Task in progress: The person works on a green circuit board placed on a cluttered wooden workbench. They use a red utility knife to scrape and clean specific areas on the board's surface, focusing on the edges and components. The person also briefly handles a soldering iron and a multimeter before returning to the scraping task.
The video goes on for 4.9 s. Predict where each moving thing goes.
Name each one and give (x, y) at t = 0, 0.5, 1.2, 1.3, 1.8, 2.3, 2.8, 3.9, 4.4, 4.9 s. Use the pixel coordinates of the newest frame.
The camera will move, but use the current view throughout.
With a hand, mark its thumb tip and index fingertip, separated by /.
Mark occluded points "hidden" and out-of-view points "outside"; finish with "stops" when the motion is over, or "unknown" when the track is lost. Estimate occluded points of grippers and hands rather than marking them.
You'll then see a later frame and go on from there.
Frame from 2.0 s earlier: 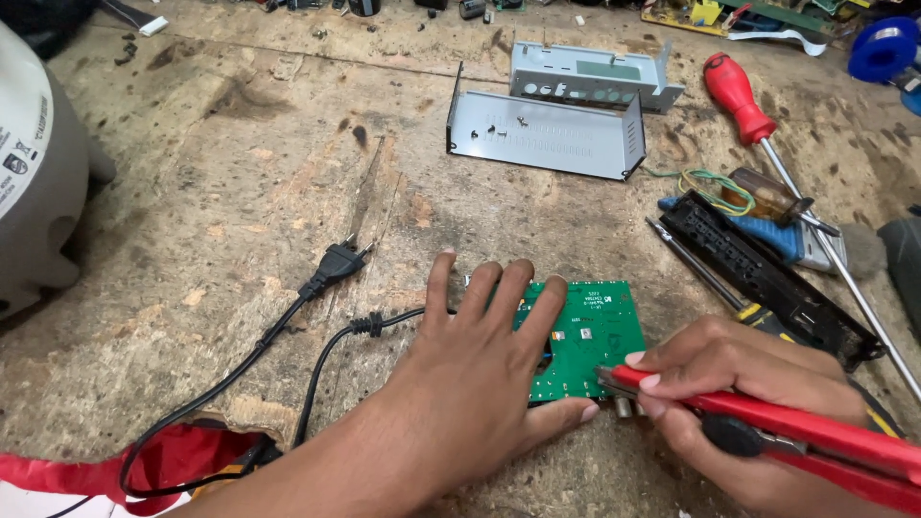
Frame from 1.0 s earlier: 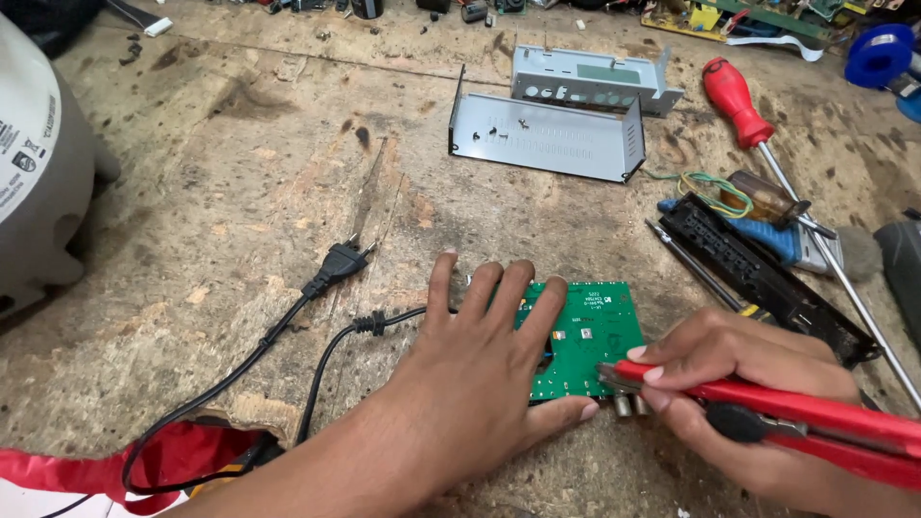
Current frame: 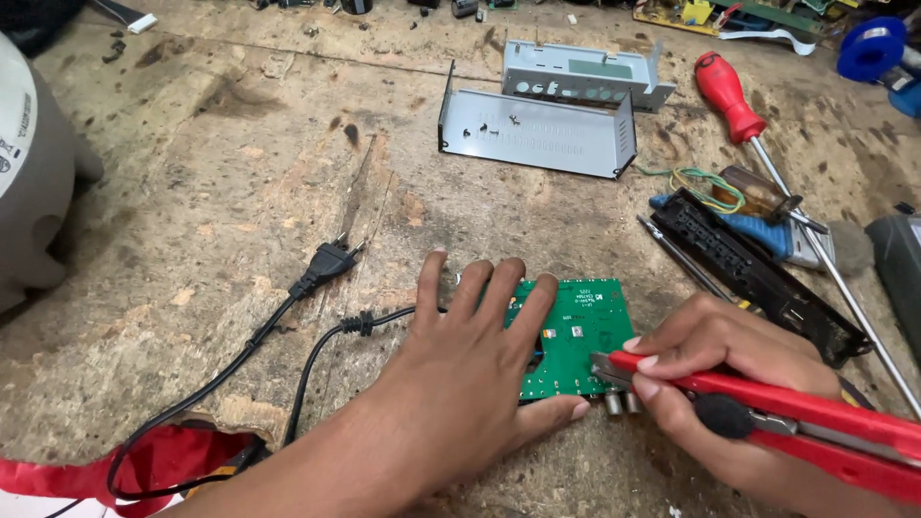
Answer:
left hand: (590, 400)/(549, 279) (589, 401)/(550, 278) (589, 398)/(549, 278) (588, 399)/(550, 278) (590, 400)/(547, 280) (587, 401)/(547, 280) (588, 403)/(546, 279) (560, 366)/(553, 283) stops

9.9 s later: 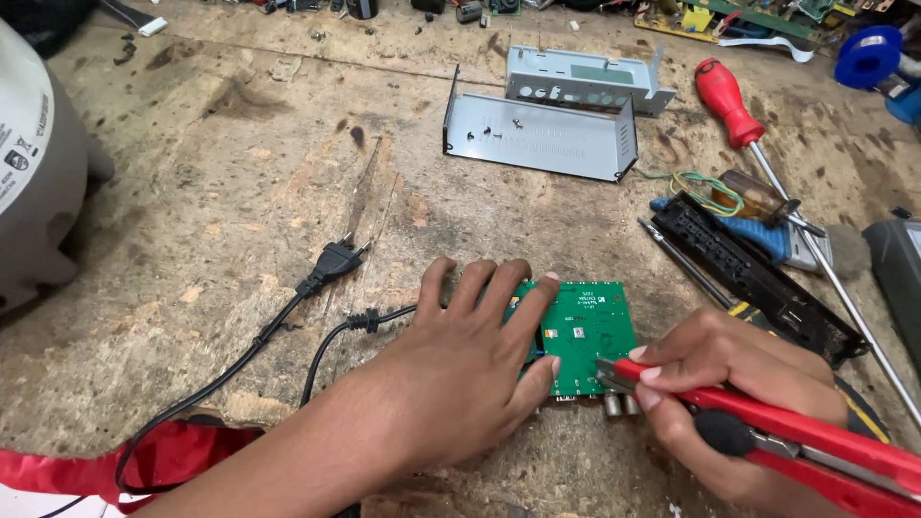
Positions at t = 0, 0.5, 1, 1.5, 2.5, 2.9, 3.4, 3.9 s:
red utility knife: (773, 430) (775, 427) (778, 420) stops

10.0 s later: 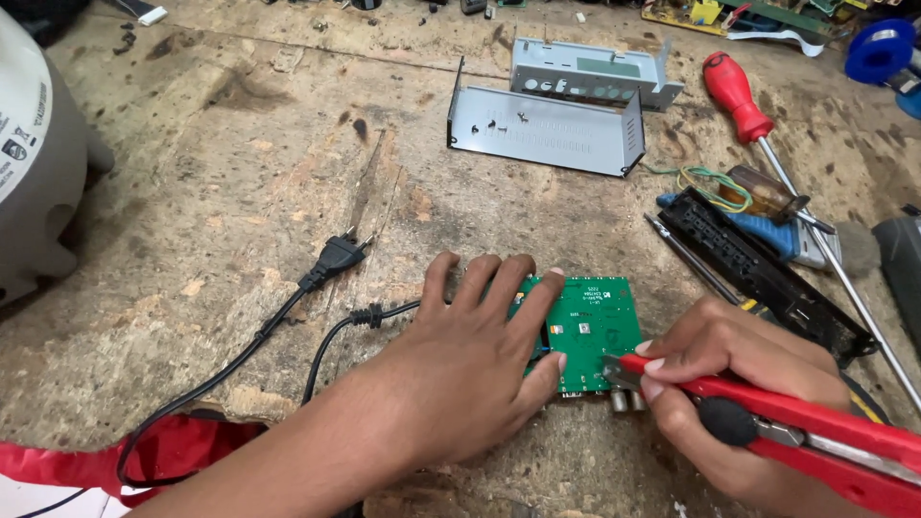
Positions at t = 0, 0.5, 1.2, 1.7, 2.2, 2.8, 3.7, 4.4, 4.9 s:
right hand: (640, 368)/(654, 391) (646, 367)/(658, 389) (643, 369)/(656, 393) (640, 370)/(654, 392) (639, 372)/(652, 390) (641, 376)/(653, 389) (645, 378)/(644, 391) (644, 372)/(657, 389) (662, 372)/(663, 375)

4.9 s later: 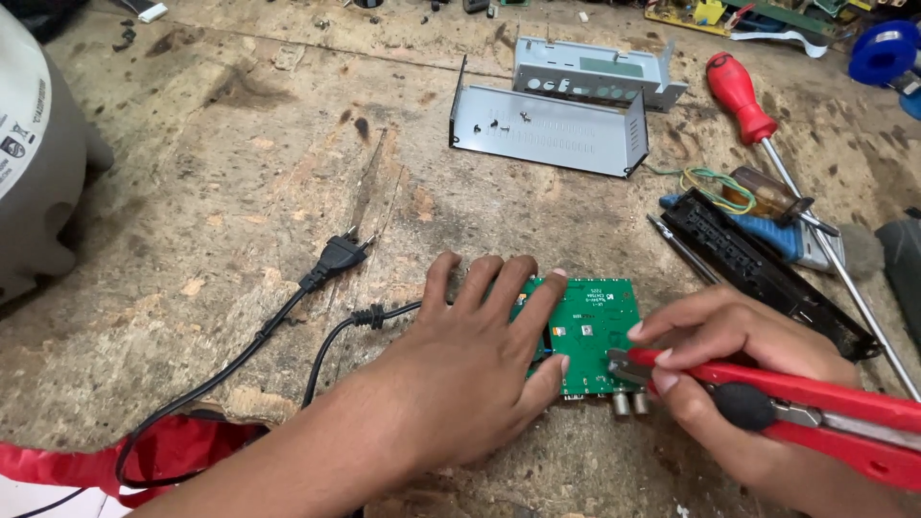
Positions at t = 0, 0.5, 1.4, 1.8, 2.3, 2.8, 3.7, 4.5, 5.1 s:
green circuit board: (578, 338) (561, 350) (564, 382) (565, 382) (563, 382) (564, 382) (562, 381) (571, 316) (572, 304)
red utility knife: (784, 407) (776, 370) (763, 405) (764, 407) (764, 408) (763, 410) (765, 410) (891, 332) (855, 222)
left hand: (570, 360)/(560, 276) (606, 423)/(511, 340) (599, 470)/(571, 314) (600, 467)/(569, 314) (601, 465)/(566, 316) (601, 463)/(566, 315) (603, 464)/(566, 312) (527, 382)/(573, 281) (530, 372)/(596, 342)
right hand: (665, 374)/(666, 377) (659, 360)/(681, 333) (648, 393)/(675, 378) (648, 390)/(676, 379) (645, 387)/(674, 376) (644, 389)/(670, 378) (644, 385)/(672, 377) (795, 287)/(843, 274) (808, 235)/(879, 206)

